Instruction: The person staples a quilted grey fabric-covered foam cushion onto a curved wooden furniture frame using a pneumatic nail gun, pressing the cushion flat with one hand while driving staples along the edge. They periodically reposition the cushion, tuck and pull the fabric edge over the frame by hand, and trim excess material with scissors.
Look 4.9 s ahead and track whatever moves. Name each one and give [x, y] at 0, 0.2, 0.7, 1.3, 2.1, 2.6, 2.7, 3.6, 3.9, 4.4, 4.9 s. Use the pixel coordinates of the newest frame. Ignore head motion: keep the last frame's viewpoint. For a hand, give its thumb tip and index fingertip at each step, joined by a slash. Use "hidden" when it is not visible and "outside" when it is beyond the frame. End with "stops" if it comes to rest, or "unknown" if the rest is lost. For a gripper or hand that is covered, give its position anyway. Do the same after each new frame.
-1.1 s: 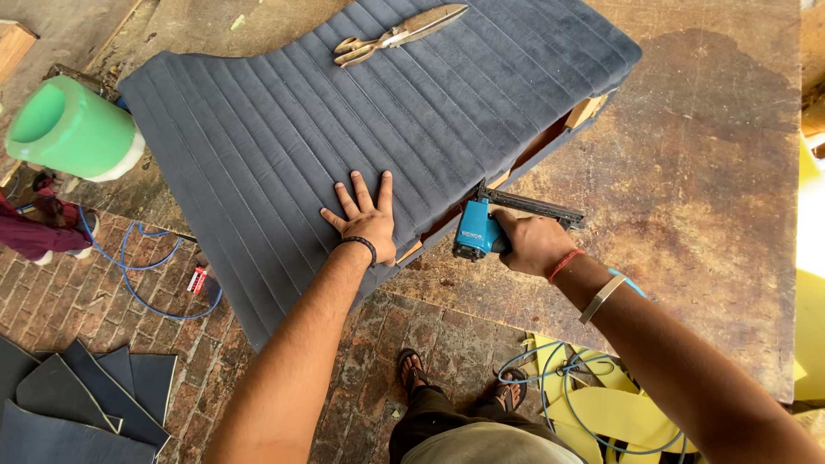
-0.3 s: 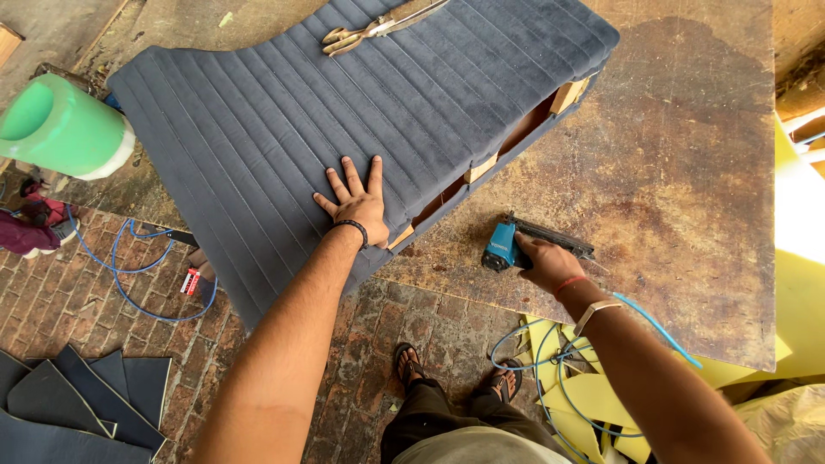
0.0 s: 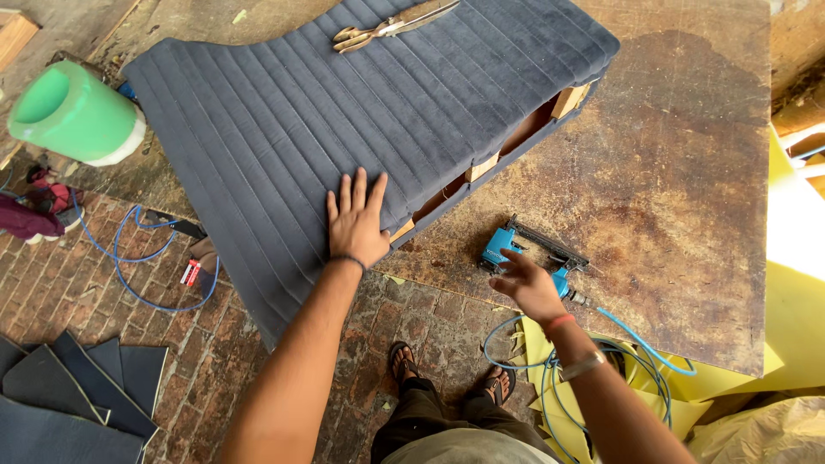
grey quilted cushion on wooden frame: [355, 126] [355, 126] [364, 115] [344, 148] [325, 167] [352, 161] [362, 163] [373, 171] stops
left hand: [387, 228]/[382, 168] [358, 269]/[324, 231] [288, 305]/[253, 295] [304, 323]/[291, 311] [293, 315]/[290, 316] [374, 340]/[372, 341] [410, 345]/[407, 344] [405, 336]/[410, 337] [403, 351]/[406, 340] [395, 321]/[396, 323] [397, 320]/[393, 319]
right hand: [492, 277]/[502, 241] [521, 281]/[500, 269] [461, 291]/[428, 285] [383, 335]/[376, 328] [415, 354]/[397, 340] [455, 360]/[436, 338] [476, 363]/[467, 333] [413, 354]/[415, 343] [403, 364]/[411, 343] [419, 357]/[422, 348] [397, 339]/[414, 358]

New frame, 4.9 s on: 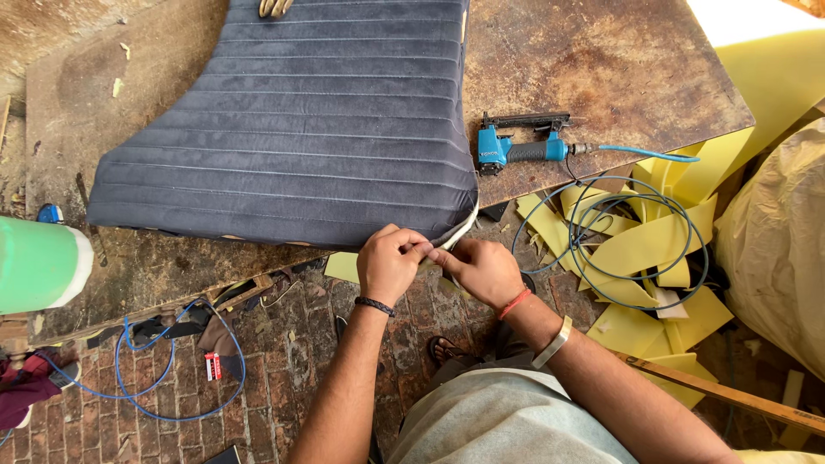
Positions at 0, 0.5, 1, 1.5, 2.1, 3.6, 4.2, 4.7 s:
left hand: [428, 243]/[423, 245] [463, 237]/[453, 239] [458, 227]/[449, 230] [464, 228]/[455, 232] [463, 224]/[455, 226] [457, 222]/[449, 226] [459, 250]/[445, 243] [457, 240]/[443, 239]
right hand: [437, 258]/[461, 269] [457, 257]/[454, 270] [451, 325]/[449, 320] [450, 246]/[456, 270] [457, 270]/[466, 276] [471, 319]/[481, 321] [442, 262]/[455, 268] [441, 284]/[449, 279]

